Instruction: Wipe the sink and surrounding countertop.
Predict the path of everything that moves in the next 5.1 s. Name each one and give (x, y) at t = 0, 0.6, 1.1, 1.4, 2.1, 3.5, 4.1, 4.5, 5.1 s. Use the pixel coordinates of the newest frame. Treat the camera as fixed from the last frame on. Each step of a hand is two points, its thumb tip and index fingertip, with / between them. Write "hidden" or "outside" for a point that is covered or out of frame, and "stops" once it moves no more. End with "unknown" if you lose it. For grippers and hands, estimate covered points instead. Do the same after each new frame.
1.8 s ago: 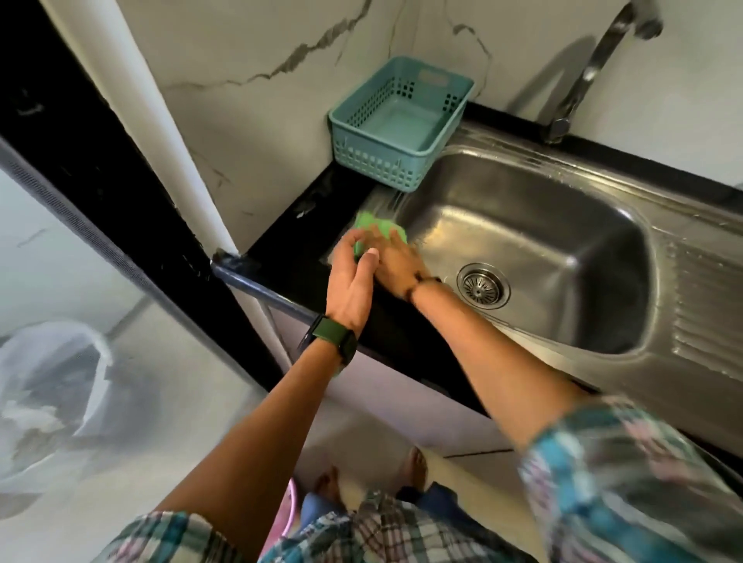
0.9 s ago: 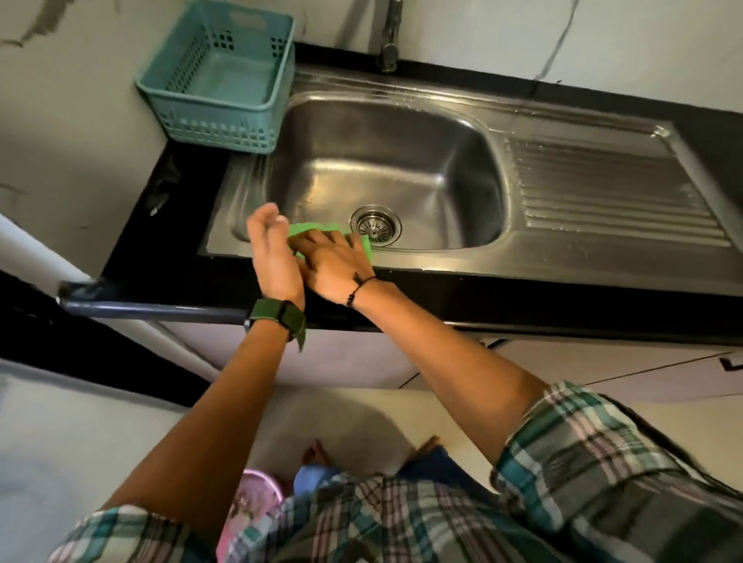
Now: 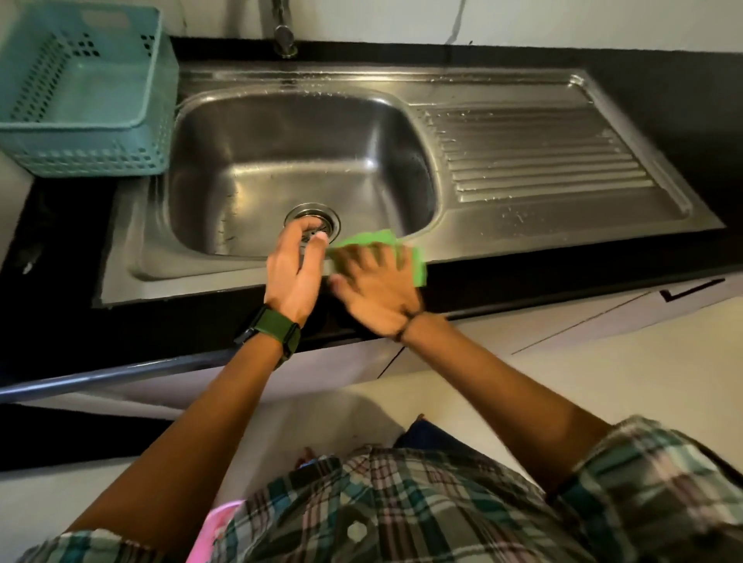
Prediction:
green cleaning cloth: (378, 252) (404, 250) (504, 245) (482, 252) (473, 213) (621, 193) (575, 196) (653, 192) (651, 171)
left hand: (318, 234)/(325, 225) (373, 233)/(370, 227) (477, 202)/(470, 198) (467, 202)/(464, 198) (470, 178)/(462, 173) (551, 182)/(537, 184) (582, 188)/(575, 185) (584, 192)/(566, 189) (625, 173)/(602, 170)
right hand: (331, 279)/(332, 253) (397, 266)/(391, 247) (479, 244)/(480, 241) (462, 240)/(462, 236) (445, 205)/(438, 206) (622, 191)/(616, 194) (543, 215)/(552, 187) (652, 195)/(651, 182) (648, 177)/(654, 155)

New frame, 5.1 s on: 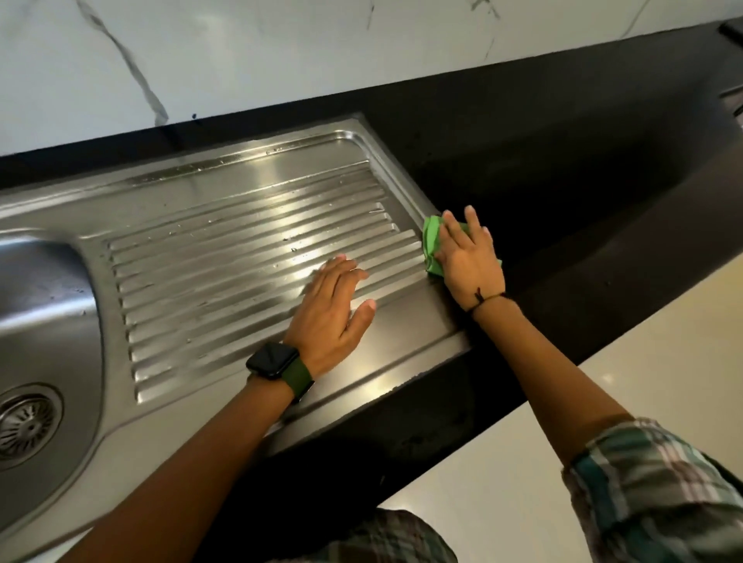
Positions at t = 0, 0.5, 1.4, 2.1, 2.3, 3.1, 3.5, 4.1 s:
green cleaning cloth: (445, 244) (431, 290) (410, 273) (415, 266) (379, 285) (317, 285) (92, 383) (178, 318)
left hand: (370, 298)/(363, 278) (349, 291)/(339, 268) (297, 322)/(287, 290) (201, 351)/(196, 324) (117, 360)/(128, 341) (53, 370)/(73, 357) (41, 372)/(53, 366) (65, 364)/(92, 335)
right hand: (442, 253)/(444, 222) (425, 297)/(429, 266) (400, 279)/(411, 256) (419, 282)/(417, 266) (365, 298)/(376, 284) (320, 301)/(328, 287) (93, 396)/(83, 367) (182, 334)/(179, 315)

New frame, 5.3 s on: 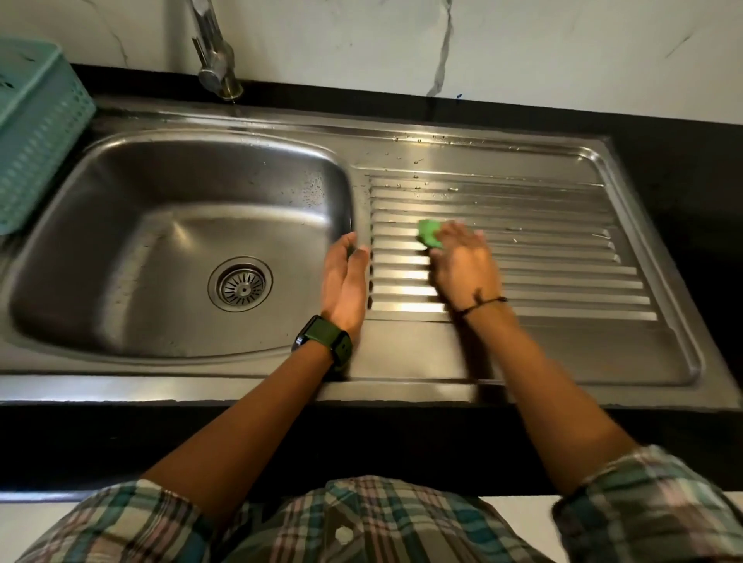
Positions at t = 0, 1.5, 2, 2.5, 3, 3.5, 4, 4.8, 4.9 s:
green cleaning cloth: (437, 236) (483, 226) (488, 229) (541, 232) (567, 237) (484, 244) (528, 264) (550, 279) (517, 279)
left hand: (361, 247)/(359, 234) (384, 232)/(380, 214) (430, 217)/(422, 201) (482, 228)/(464, 212) (476, 232)/(462, 215) (480, 234)/(468, 217) stops
right hand: (440, 254)/(437, 234) (477, 238)/(482, 223) (491, 246)/(489, 224) (541, 244)/(540, 233) (572, 252)/(573, 229) (479, 262)/(481, 237) (532, 283)/(530, 272) (550, 294)/(556, 278) (514, 295)/(520, 272)

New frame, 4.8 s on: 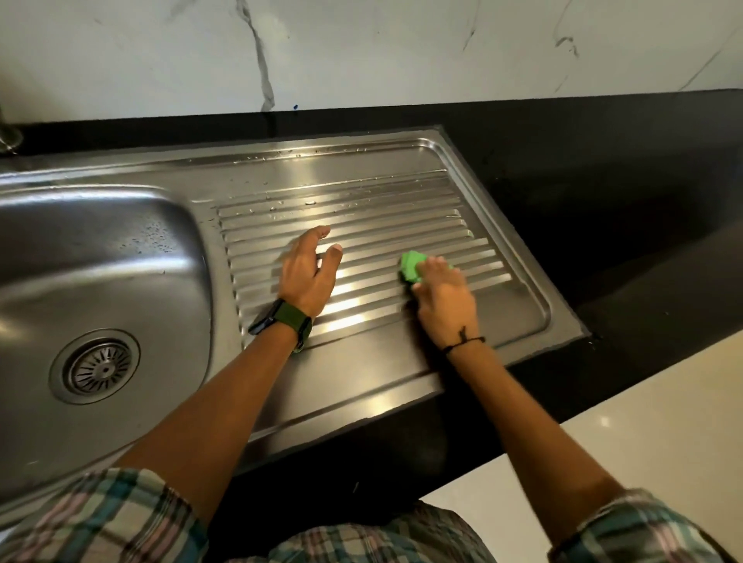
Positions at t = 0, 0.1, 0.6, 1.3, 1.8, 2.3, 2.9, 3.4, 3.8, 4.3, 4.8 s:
green cleaning cloth: (418, 269) (389, 278) (471, 228) (375, 215) (402, 204) (434, 193) (270, 225) (409, 207) (236, 230) (209, 209) (219, 210)
left hand: (333, 243)/(330, 227) (334, 243)/(329, 227) (311, 250)/(299, 222) (299, 239)/(277, 211) (279, 233)/(261, 215) (286, 231)/(264, 207) (241, 226)/(229, 210) (203, 242)/(196, 218) (188, 225)/(191, 218) (201, 229)/(185, 217) (216, 226)/(200, 206)
right hand: (421, 283)/(423, 266) (389, 294)/(390, 270) (471, 242)/(475, 229) (372, 228)/(375, 215) (407, 217)/(402, 202) (442, 199)/(441, 194) (286, 238)/(277, 231) (407, 215)/(400, 197) (232, 242)/(220, 219) (200, 230)/(195, 201) (209, 236)/(202, 200)

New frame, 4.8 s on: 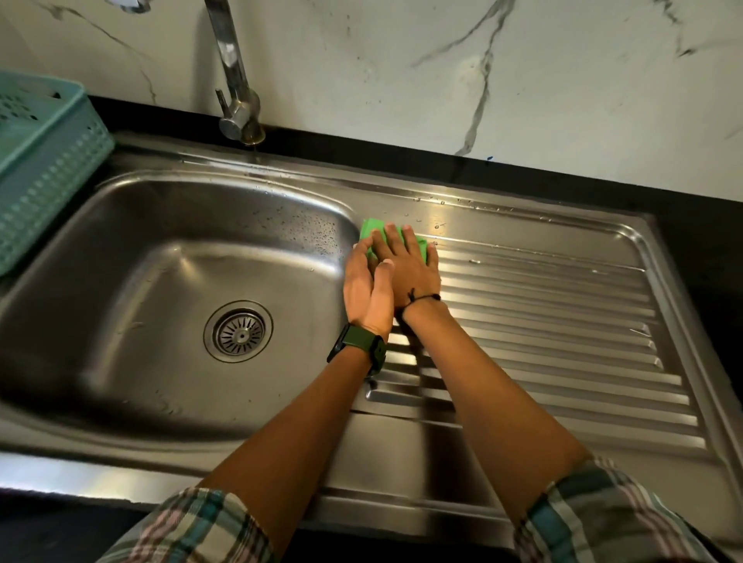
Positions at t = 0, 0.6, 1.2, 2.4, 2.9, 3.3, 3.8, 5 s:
green cleaning cloth: (388, 241) (517, 267) (433, 243) (552, 265) (415, 230) (561, 251) (556, 224) (581, 233)
left hand: (387, 264)/(377, 237) (416, 249)/(408, 233) (417, 242)/(411, 218) (417, 242)/(408, 220) (419, 245)/(408, 221) (412, 243)/(401, 219) (408, 238)/(398, 215) (418, 195)/(396, 173)
right hand: (371, 263)/(376, 227) (519, 272)/(518, 251) (405, 265)/(415, 233) (529, 265)/(539, 249) (396, 261)/(396, 226) (556, 259)/(552, 243) (553, 229)/(576, 229) (597, 241)/(589, 224)

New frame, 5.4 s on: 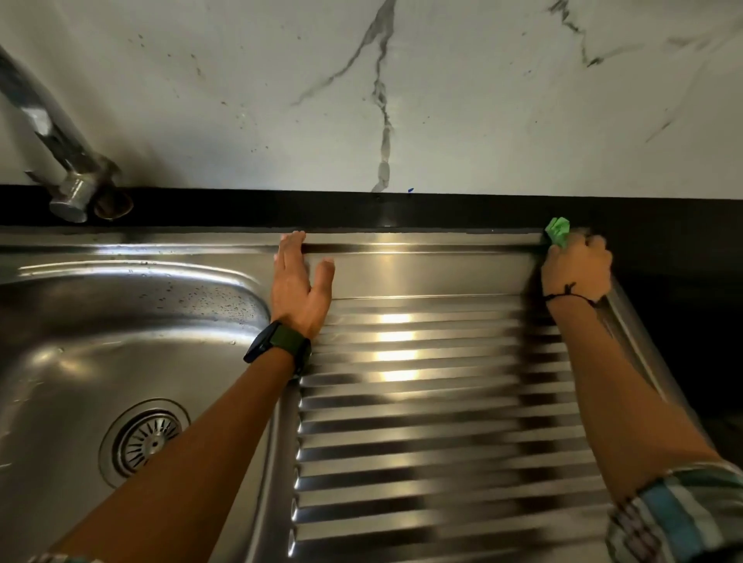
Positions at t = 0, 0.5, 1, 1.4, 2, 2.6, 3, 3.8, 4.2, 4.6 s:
green cleaning cloth: (562, 236) (421, 253) (427, 254) (544, 253) (350, 228) (295, 268) (251, 247) (85, 252) (227, 254) (173, 244)
left hand: (326, 259)/(301, 229) (341, 261)/(317, 229) (334, 264)/(316, 228) (378, 258)/(365, 221) (344, 239)/(322, 211) (295, 276)/(260, 242) (238, 276)/(209, 237) (51, 271)/(62, 233) outside/(4, 243) outside/(2, 244)
right hand: (559, 247)/(581, 240) (413, 260)/(409, 249) (433, 272)/(412, 259) (569, 268)/(553, 247) (341, 250)/(351, 222) (311, 277)/(295, 260) (250, 259)/(252, 250) (97, 259)/(81, 237) (252, 299)/(211, 257) (167, 280)/(132, 221)

